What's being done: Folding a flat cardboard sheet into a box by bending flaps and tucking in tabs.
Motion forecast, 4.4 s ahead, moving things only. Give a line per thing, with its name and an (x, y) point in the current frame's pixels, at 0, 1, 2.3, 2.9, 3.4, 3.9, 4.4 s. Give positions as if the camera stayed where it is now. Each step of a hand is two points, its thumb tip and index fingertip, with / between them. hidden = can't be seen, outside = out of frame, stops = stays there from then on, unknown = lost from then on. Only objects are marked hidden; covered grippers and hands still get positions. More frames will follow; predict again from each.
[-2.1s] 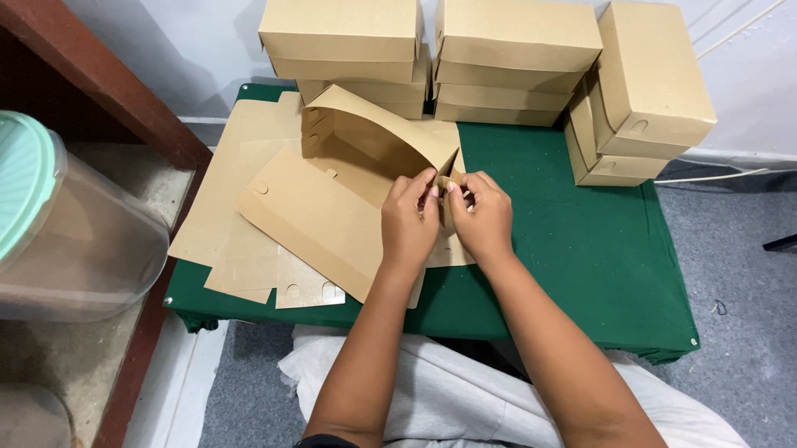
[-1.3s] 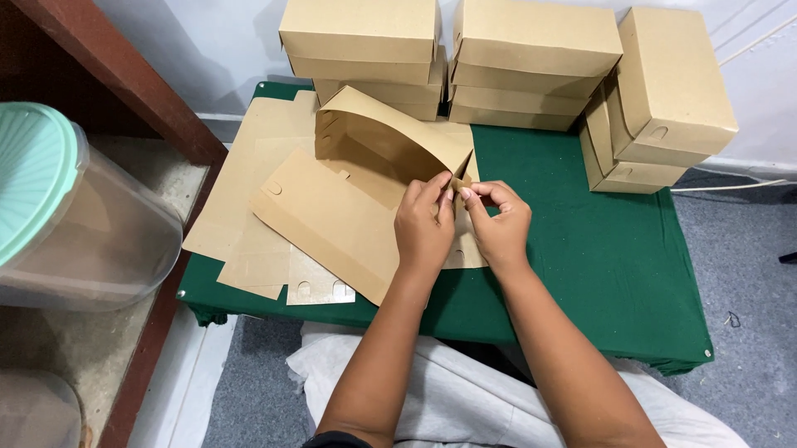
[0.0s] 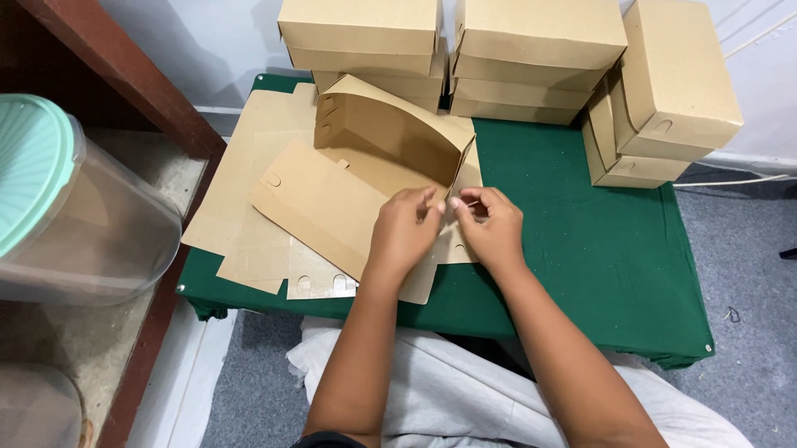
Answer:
brown cardboard box with hinged lid: (374, 172) (376, 177) (386, 171) (389, 174) (404, 146) (411, 110) (441, 148)
left hand: (437, 206)/(436, 187) (429, 203)/(429, 199) (438, 202)/(444, 195) (426, 207)/(426, 191) (404, 190)/(397, 165) (461, 203)/(473, 166) (408, 233)/(428, 229)
right hand: (456, 203)/(461, 192) (455, 205)/(459, 203) (458, 207)/(460, 203) (484, 173)/(504, 132) (470, 177)/(501, 136) (448, 237)/(472, 189) (595, 162)/(597, 150)

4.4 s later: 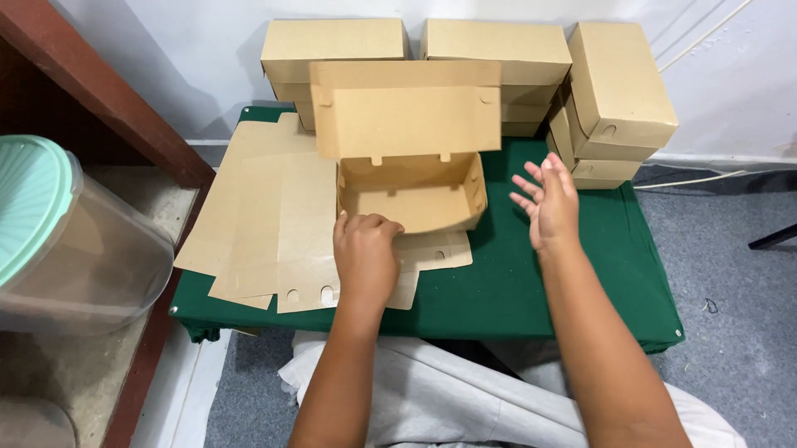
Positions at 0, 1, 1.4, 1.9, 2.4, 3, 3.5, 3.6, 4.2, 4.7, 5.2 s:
brown cardboard box with hinged lid: (408, 162) (398, 171) (396, 166) (396, 166) (387, 169) (375, 172) (375, 172) (375, 170) (373, 172) (371, 172) (417, 170)
left hand: (384, 240)/(402, 236) (471, 145)/(459, 150) (466, 158)/(459, 151) (445, 169)/(447, 164) (437, 184)/(442, 179) (437, 188)/(436, 182) (439, 191)/(438, 186) (441, 191)/(439, 185) (445, 194)/(449, 178) (453, 186)/(445, 183) (354, 158)/(341, 136)
right hand: (548, 166)/(551, 156) (490, 163)/(488, 145) (482, 183)/(478, 171) (495, 169)/(494, 168) (464, 183)/(471, 181) (452, 189)/(457, 184) (449, 190)/(454, 184) (448, 189)/(455, 181) (454, 186)/(454, 182) (452, 189)/(473, 155) (510, 159)/(519, 123)

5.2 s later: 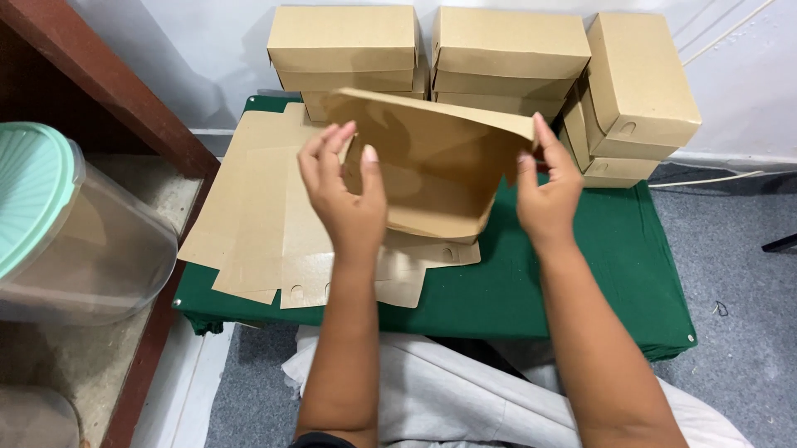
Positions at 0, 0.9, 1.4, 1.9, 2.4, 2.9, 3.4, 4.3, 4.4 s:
brown cardboard box with hinged lid: (430, 164) (486, 170) (495, 172) (506, 165) (495, 154) (491, 150) (486, 149) (478, 150) (477, 150)
left hand: (367, 151)/(353, 128) (413, 128)/(431, 96) (433, 168)/(475, 158) (460, 173)/(458, 168) (455, 178)/(458, 174) (454, 180)/(462, 178) (453, 187)/(459, 189) (430, 186)/(440, 186) (429, 185)/(439, 185)
right hand: (526, 155)/(539, 118) (391, 224)/(424, 156) (453, 191)/(451, 193) (494, 191)/(486, 194) (487, 198)/(484, 196) (481, 195)/(479, 200) (466, 202)/(468, 206) (454, 188)/(454, 196) (451, 190)/(452, 195)

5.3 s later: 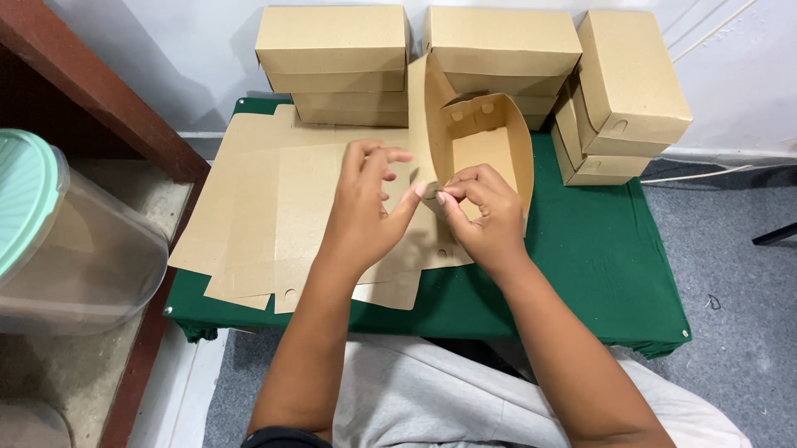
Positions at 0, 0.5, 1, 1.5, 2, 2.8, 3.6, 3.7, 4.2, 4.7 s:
brown cardboard box with hinged lid: (471, 156) (472, 168) (459, 172) (456, 169) (457, 172) (459, 173) (457, 168) (458, 168) (443, 193) (443, 194)
left hand: (420, 192)/(408, 162) (404, 159)/(396, 119) (406, 204)/(358, 118) (404, 219)/(355, 129) (400, 206)/(364, 149) (393, 202)/(379, 173) (391, 199)/(386, 172) (390, 200)/(387, 174) (392, 192)/(367, 172) (384, 191)/(362, 144)
right hand: (442, 193)/(442, 197) (512, 157)/(501, 140) (527, 185)/(563, 136) (503, 236)/(545, 144) (494, 217)/(546, 136) (538, 172)/(536, 176) (533, 182)/(537, 174) (536, 181)/(534, 169) (522, 221)/(520, 179) (509, 236)/(522, 178)

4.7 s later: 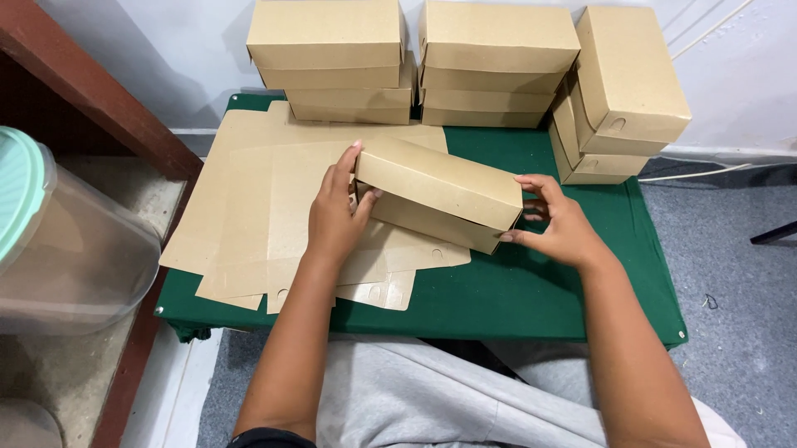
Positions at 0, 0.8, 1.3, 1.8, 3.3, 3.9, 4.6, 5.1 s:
brown cardboard box with hinged lid: (436, 194) (440, 194) (434, 194) (434, 191) (442, 189) (444, 183) (445, 173) (444, 175)
left hand: (376, 191)/(353, 143) (376, 189)/(355, 142) (371, 195)/(342, 158) (359, 202)/(355, 179) (436, 220)/(424, 162) (422, 215)/(416, 167) (411, 203)/(387, 146) (410, 202)/(385, 147)
right hand: (503, 237)/(517, 178) (517, 217)/(523, 178) (496, 235)/(514, 187) (489, 239)/(490, 192) (464, 235)/(463, 187) (477, 209)/(478, 174) (498, 190)/(500, 154) (490, 196)/(497, 160)

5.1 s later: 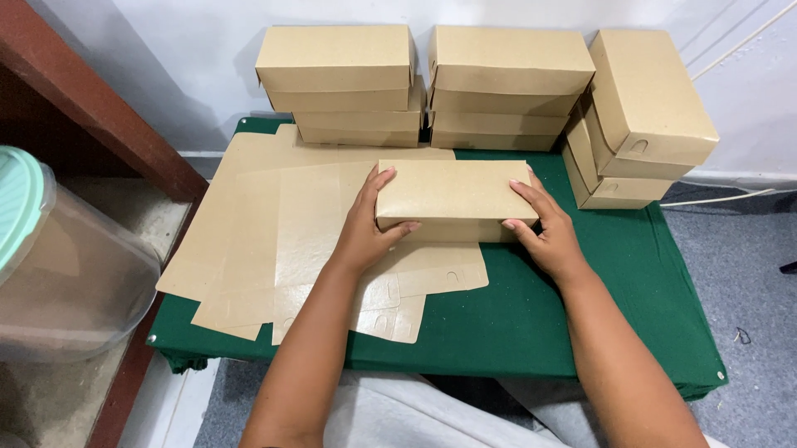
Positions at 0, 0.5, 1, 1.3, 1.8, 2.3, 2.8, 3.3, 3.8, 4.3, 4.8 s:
left hand: (420, 228)/(394, 170) (424, 231)/(394, 174) (420, 232)/(393, 179) (423, 227)/(397, 179) (425, 215)/(424, 187) (422, 216)/(414, 182) (402, 202)/(386, 166) (405, 200)/(395, 170) (403, 203)/(386, 166) (414, 218)/(398, 174) (409, 204)/(399, 172)
right hand: (505, 222)/(512, 184) (499, 227)/(519, 176) (497, 227)/(519, 174) (501, 221)/(515, 181) (503, 213)/(510, 183) (501, 224)/(526, 169) (519, 212)/(525, 175) (522, 207)/(535, 165) (527, 207)/(537, 164) (504, 223)/(527, 174) (517, 214)/(543, 165)

